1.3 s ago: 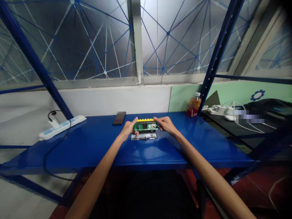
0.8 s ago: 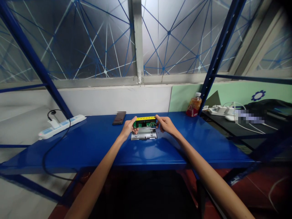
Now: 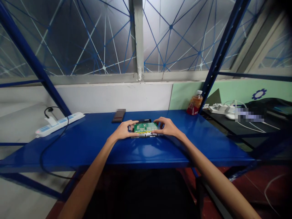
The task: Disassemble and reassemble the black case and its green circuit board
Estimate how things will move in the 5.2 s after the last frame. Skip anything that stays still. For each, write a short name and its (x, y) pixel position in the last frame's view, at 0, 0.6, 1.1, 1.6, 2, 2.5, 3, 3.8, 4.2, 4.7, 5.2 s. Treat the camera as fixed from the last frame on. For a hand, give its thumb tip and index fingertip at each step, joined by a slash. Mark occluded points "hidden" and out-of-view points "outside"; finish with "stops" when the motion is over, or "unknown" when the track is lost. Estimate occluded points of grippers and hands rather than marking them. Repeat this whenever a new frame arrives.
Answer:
green and black screwdriver: hidden (166, 122) (166, 122) (166, 122) (166, 122) (166, 117) (168, 112) (152, 106) (155, 108) (158, 108) (156, 106)
left hand: (138, 135)/(139, 122) (138, 138)/(139, 128) (139, 140)/(140, 129) (141, 130)/(141, 126) (145, 123)/(146, 121) (141, 120)/(143, 121) (143, 122)/(143, 124) (147, 127)/(148, 122) (146, 125)/(146, 125) (147, 125)/(146, 127) (146, 125)/(146, 128)
right hand: (153, 132)/(153, 123) (152, 136)/(153, 127) (152, 137)/(153, 128) (159, 112)/(161, 114) (162, 116)/(167, 116) (163, 111)/(165, 114) (164, 108)/(166, 107) (155, 100)/(154, 106) (156, 102)/(155, 107) (156, 103)/(156, 108) (154, 104)/(155, 104)

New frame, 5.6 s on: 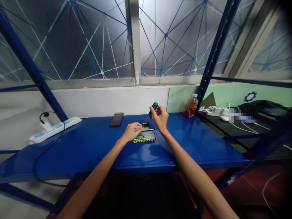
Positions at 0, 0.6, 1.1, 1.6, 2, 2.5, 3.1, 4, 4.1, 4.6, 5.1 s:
green and black screwdriver: (151, 111) (151, 112) (150, 113) (150, 113) (150, 113) (147, 115) (144, 119) stops
left hand: (144, 128)/(145, 130) (144, 128)/(145, 130) (144, 129)/(144, 130) (143, 128)/(144, 130) (145, 130)/(143, 128) stops
right hand: (151, 108)/(153, 107) (150, 109)/(152, 107) (149, 111)/(152, 108) (150, 109)/(152, 109) (150, 109)/(152, 109) (145, 113)/(147, 111) (141, 117)/(143, 114) (138, 121)/(140, 116) stops

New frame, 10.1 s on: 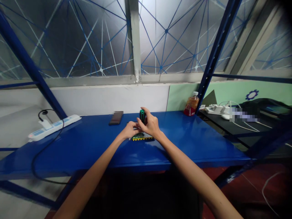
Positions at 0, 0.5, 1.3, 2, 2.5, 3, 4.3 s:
green and black screwdriver: (142, 118) (143, 118) (143, 118) (165, 108) (160, 112) (160, 112) (154, 114)
right hand: (139, 119)/(141, 108) (140, 119)/(142, 108) (141, 119)/(141, 109) (163, 106)/(166, 100) (158, 111)/(160, 104) (158, 111)/(159, 104) (154, 108)/(156, 106)

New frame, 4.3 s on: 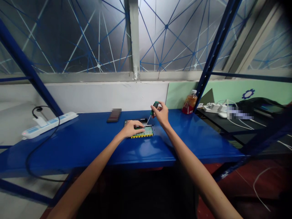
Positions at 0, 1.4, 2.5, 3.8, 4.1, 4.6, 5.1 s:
left hand: (146, 130)/(146, 129) (145, 126)/(144, 128) (144, 126)/(142, 125) (141, 122)/(143, 123) (142, 122)/(143, 124) (142, 123)/(144, 124) (150, 122)/(150, 122)
right hand: (152, 106)/(155, 103) (153, 105)/(156, 101) (151, 105)/(156, 100) (150, 108)/(153, 100) (148, 110)/(150, 102) (148, 111)/(149, 102) (146, 111)/(150, 101)

